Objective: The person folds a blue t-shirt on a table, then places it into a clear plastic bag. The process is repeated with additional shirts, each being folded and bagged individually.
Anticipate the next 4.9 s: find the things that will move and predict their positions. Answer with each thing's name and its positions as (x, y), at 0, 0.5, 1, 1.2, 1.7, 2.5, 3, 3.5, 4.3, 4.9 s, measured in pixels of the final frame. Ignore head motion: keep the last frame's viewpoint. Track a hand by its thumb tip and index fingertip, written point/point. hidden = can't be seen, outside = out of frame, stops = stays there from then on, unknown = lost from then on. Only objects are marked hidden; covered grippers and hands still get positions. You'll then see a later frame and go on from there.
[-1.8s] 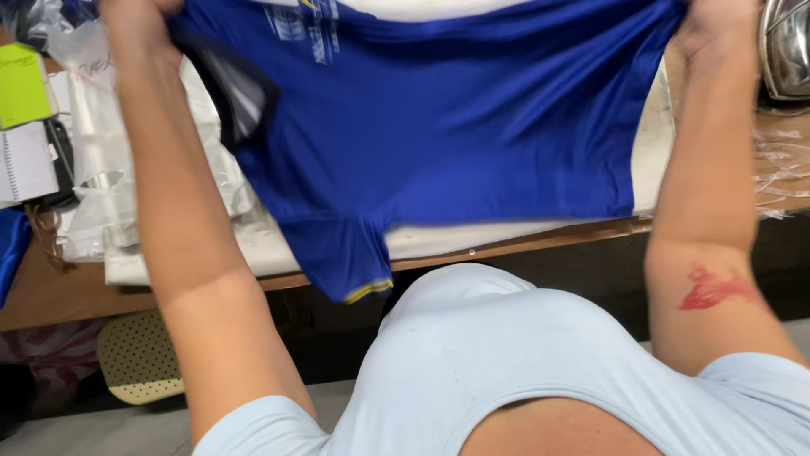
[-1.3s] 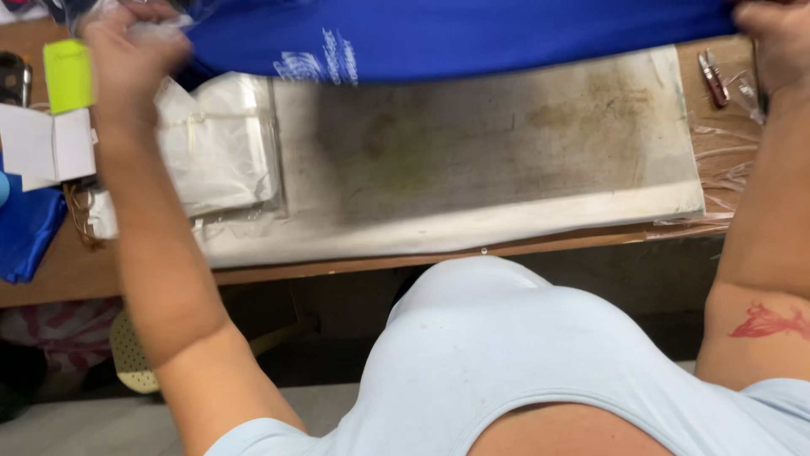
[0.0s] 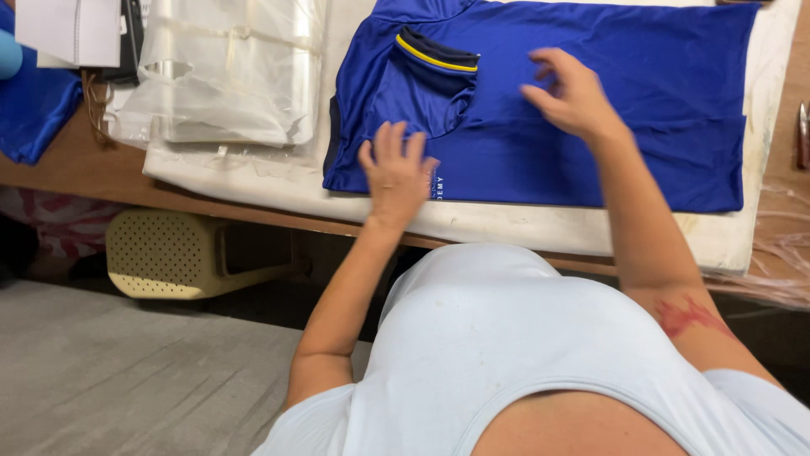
blue t-shirt with yellow trim: (538, 108) (543, 98) (551, 111) (548, 114) (549, 113) (556, 147) (545, 153) (556, 147) (567, 149) (562, 150)
left hand: (433, 162)/(418, 134) (346, 151)/(356, 139) (372, 157)/(375, 134) (366, 154)/(371, 135) outside (349, 152)/(347, 143) (344, 64)/(344, 75) (392, 193)/(395, 175) (430, 178)/(441, 154) (384, 130)/(361, 90)
right hand: (527, 91)/(536, 58) (447, 150)/(443, 146) (610, 163)/(621, 123) (710, 172)/(741, 141) (742, 42)/(760, 19) (776, 150)/(787, 134) (756, 103)/(770, 103) (432, 173)/(419, 170) (460, 169)/(459, 158) (437, 121)/(446, 106)

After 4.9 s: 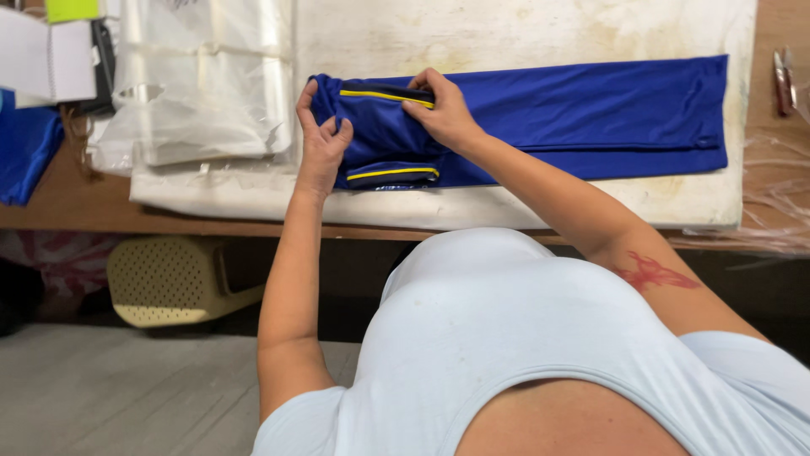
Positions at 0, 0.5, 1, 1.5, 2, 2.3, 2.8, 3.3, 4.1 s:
blue t-shirt with yellow trim: (519, 124) (508, 136) (505, 129) (503, 124) (503, 125) (505, 128) (438, 126) (456, 122) (385, 130)
left hand: (352, 124)/(325, 90) (423, 153)/(427, 124) (444, 152)/(449, 143) (487, 143)/(487, 139) (488, 157)/(493, 152) (478, 122)/(476, 99) (475, 137)/(480, 91) (508, 188)/(489, 124) (349, 155)/(329, 161)
right hand: (402, 111)/(409, 96) (659, 117)/(690, 103) unknown

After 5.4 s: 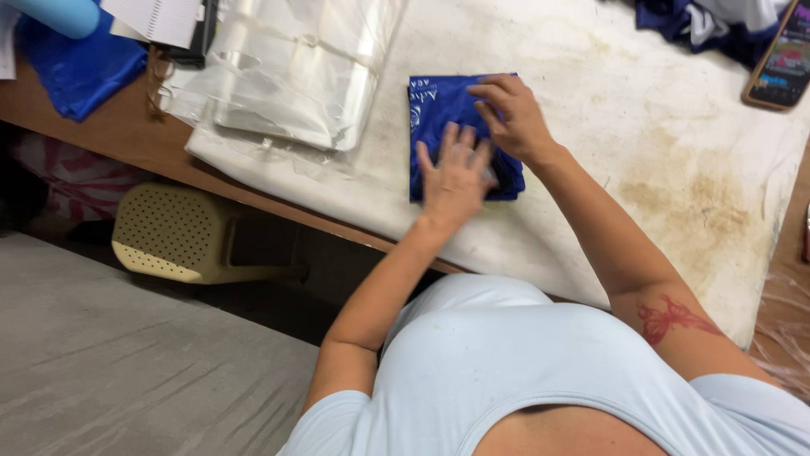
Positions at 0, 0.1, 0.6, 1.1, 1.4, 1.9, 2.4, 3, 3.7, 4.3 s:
blue t-shirt with yellow trim: (464, 137) (464, 137) (488, 170) (491, 171) (498, 169) (499, 170) (499, 174) (503, 181) (503, 181) (582, 208)
clear plastic bag: hidden hidden hidden hidden hidden hidden (282, 83) (473, 164) (484, 134) (479, 88)
left hand: (478, 188)/(477, 150) (503, 205)/(509, 167) (444, 216)/(457, 212) (507, 192)/(503, 149) (401, 140)/(399, 132) (301, 105)/(286, 73) (294, 85)/(291, 96) (443, 121)/(452, 81) (457, 140)/(466, 119) (432, 151)/(452, 127)
right hand: (479, 113)/(474, 101) (457, 100)/(448, 78) (536, 163)/(548, 165) (518, 151)/(532, 119) (532, 169)/(562, 139) (537, 171)/(563, 141) (536, 172)/(563, 143) (490, 150)/(479, 134) (538, 78)/(532, 54) (623, 214)/(637, 198)

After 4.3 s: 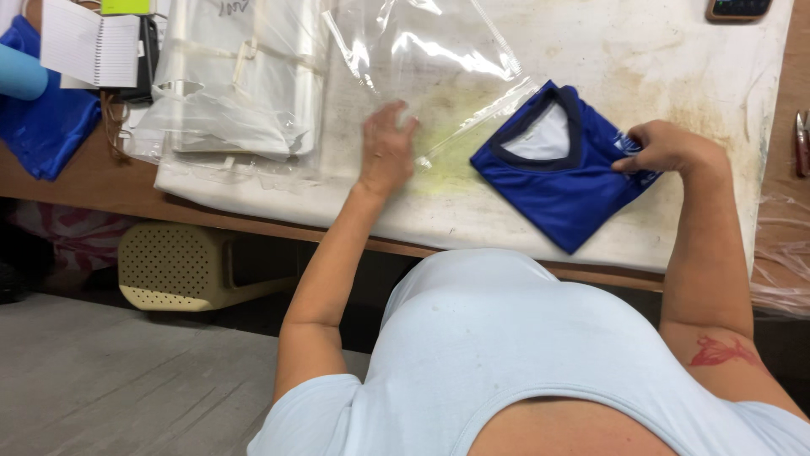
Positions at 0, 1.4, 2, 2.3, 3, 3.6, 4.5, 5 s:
blue t-shirt with yellow trim: (566, 165) (552, 169) (544, 166) (529, 146) (525, 96) (495, 69) (451, 45) (429, 86)
clear plastic bag: (430, 63) (438, 43) (438, 45) (438, 35) (440, 29) (423, 2) (422, 19) (423, 76)
left hand: (398, 138)/(411, 109) (437, 128)/(449, 105) (453, 146)/(468, 83) (451, 141)/(464, 85) (436, 137)/(447, 95) (438, 126)/(426, 81) (443, 135)/(433, 81) (456, 187)/(439, 134)
right hand: (607, 163)/(621, 143) (533, 82)/(551, 59) (534, 110)/(526, 99) (496, 79)/(507, 71) (470, 125)/(461, 96) (430, 110)/(421, 68) (411, 82)/(393, 50) (425, 131)/(404, 107)

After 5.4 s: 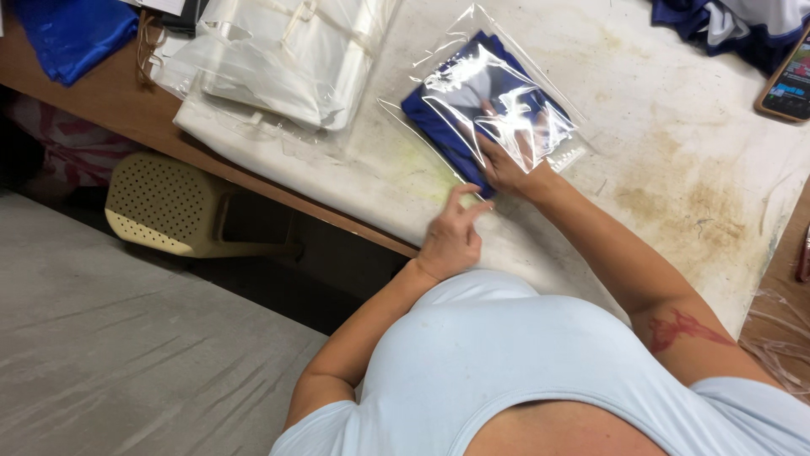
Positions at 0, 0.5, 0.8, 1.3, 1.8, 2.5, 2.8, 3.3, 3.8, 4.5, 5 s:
blue t-shirt with yellow trim: (485, 111) (491, 119) (490, 118) (471, 107) (477, 119) (483, 109) (478, 108) (469, 103) (479, 116) (506, 122) (508, 131)
clear plastic bag: (481, 108) (485, 108) (481, 108) (481, 113) (481, 125) (483, 120) (478, 122) (470, 118) (475, 130) (501, 137) (508, 145)
left hand: (468, 227)/(480, 194) (485, 156)/(467, 115) (517, 237)/(510, 206) (508, 252)/(517, 223) (507, 135)/(506, 92) (453, 205)/(465, 150) (441, 200)/(454, 154) (438, 182)/(445, 138) (433, 191)/(448, 142) (429, 206)/(444, 203) (470, 233)/(486, 200)
right hand: (476, 154)/(461, 122) (478, 165)/(463, 136) (490, 170)/(474, 143) (468, 153)/(454, 124) (561, 180)/(581, 149) (537, 203)/(540, 188) (461, 214)/(461, 208) (449, 208)/(450, 201) (572, 313)/(566, 296) (565, 221)/(554, 203) (565, 221)/(565, 212)

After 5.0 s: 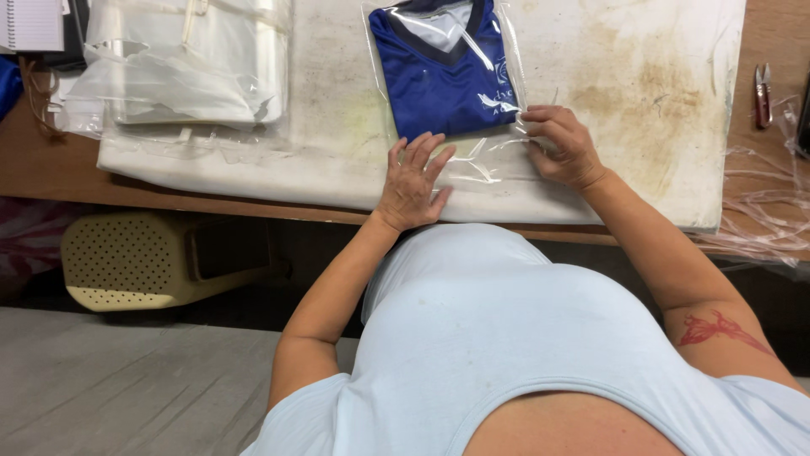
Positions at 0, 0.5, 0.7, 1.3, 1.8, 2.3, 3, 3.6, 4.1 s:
blue t-shirt with yellow trim: (443, 70) (450, 75) (451, 76) (469, 93) (463, 104) (462, 109) (459, 103) (464, 106) hidden
clear plastic bag: (447, 84) (452, 94) (454, 95) (471, 108) (466, 117) (462, 111) (459, 103) (464, 106) hidden
left hand: (438, 186)/(443, 146) (385, 204)/(400, 176) (396, 204)/(403, 182) (405, 188)/(418, 180) (417, 210)/(420, 196) (411, 192)/(412, 191) (408, 154)/(389, 129) (426, 96)/(412, 87) unknown
right hand: (527, 143)/(525, 133) (528, 151)/(517, 139) (522, 154)/(510, 149) (534, 181)/(529, 172) (545, 182)/(530, 174) (536, 171)/(530, 170) (525, 125)/(543, 110) (550, 82)/(561, 66) (555, 96)/(555, 90)

